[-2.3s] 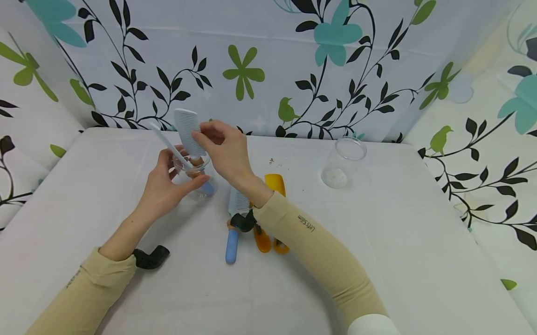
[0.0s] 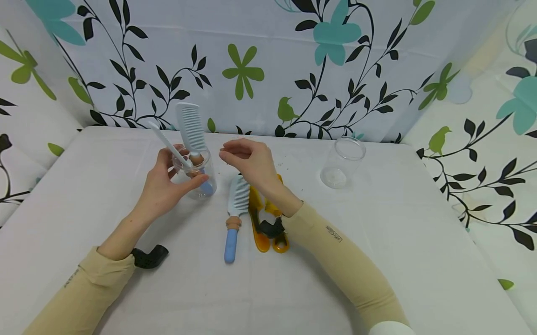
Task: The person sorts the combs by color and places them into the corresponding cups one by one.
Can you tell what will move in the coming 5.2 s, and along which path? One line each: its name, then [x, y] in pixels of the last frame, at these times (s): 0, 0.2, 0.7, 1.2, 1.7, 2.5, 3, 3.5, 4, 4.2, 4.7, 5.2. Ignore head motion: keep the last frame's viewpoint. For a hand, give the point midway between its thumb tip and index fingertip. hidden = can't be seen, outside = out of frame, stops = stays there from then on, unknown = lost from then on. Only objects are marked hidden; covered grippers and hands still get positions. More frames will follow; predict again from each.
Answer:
right hand: [219, 151] [222, 154] [229, 164] [234, 170] [242, 176] [249, 183] [247, 184] [244, 183] [239, 184] [236, 186] [233, 189] [233, 189]

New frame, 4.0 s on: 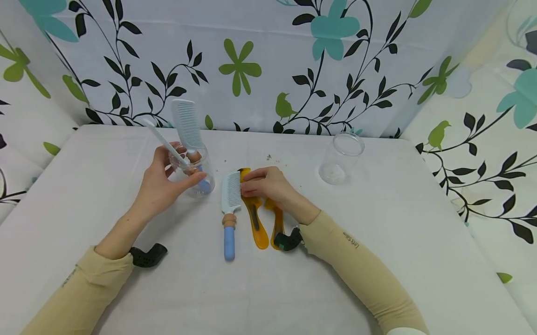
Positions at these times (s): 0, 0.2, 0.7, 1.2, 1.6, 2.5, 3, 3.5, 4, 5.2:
light blue comb with bear handle: [229, 207] [228, 207] [228, 207] [227, 207] [228, 206] [229, 187] [227, 173] [223, 156] [220, 144] [215, 114]
right hand: [237, 182] [234, 184] [231, 187] [231, 187] [233, 185] [236, 165] [237, 150] [235, 134] [234, 122] [234, 99]

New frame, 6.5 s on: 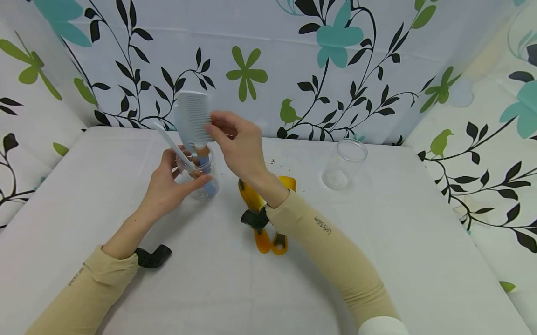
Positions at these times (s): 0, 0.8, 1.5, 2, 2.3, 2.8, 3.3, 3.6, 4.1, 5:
light blue comb with bear handle: [198, 139] [198, 149] stops
left hand: [191, 163] [192, 162] [193, 163] [193, 163] [193, 164] [192, 163] [192, 162] [191, 162] [191, 161] [174, 145]
right hand: [204, 123] [203, 136] [211, 147] [242, 161] [266, 162] [309, 157] [350, 149] [350, 154] [341, 155] [353, 167]

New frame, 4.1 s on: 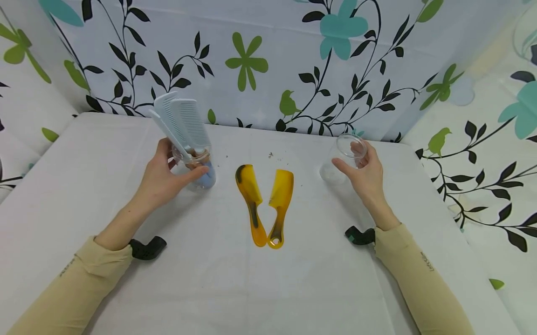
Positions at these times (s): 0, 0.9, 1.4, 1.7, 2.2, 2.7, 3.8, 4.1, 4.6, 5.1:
left hand: [188, 152] [171, 134] [180, 134] [261, 158] [286, 161] [289, 167] [285, 178] [285, 180] [284, 180] [286, 168]
right hand: [341, 150] [352, 162] stops

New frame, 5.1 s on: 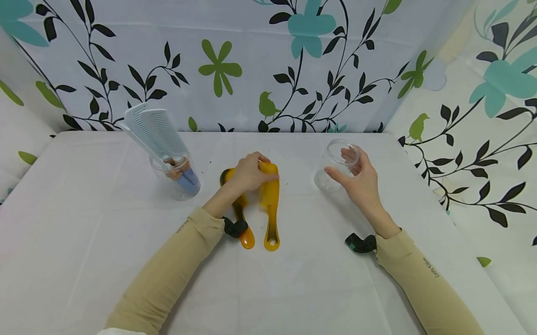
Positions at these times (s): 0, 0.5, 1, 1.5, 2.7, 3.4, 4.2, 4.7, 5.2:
amber comb with hole in handle: [272, 204] [274, 198] [279, 186] [285, 170] [304, 130] [312, 122] [321, 138] [327, 143] [332, 145]
left hand: [269, 169] [267, 157] [269, 149] [269, 134] [269, 103] [276, 98] [296, 114] [306, 120] [313, 124]

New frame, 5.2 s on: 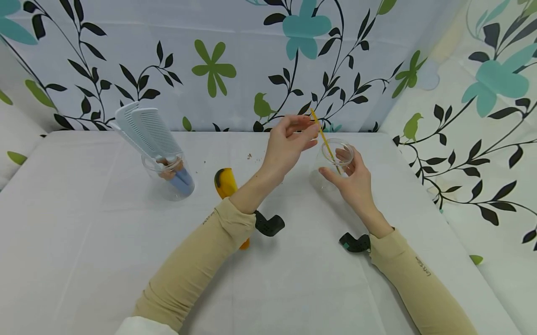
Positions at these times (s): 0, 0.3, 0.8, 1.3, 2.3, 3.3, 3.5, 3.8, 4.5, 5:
amber comb with dark streak: [227, 187] [227, 187] [227, 187] [227, 187] [227, 187] [235, 208] [234, 209] [234, 208] [239, 206] [240, 208]
left hand: [308, 124] [306, 127] [300, 138] [285, 151] [243, 162] [224, 176] [225, 177] [225, 180] [228, 176] [231, 176]

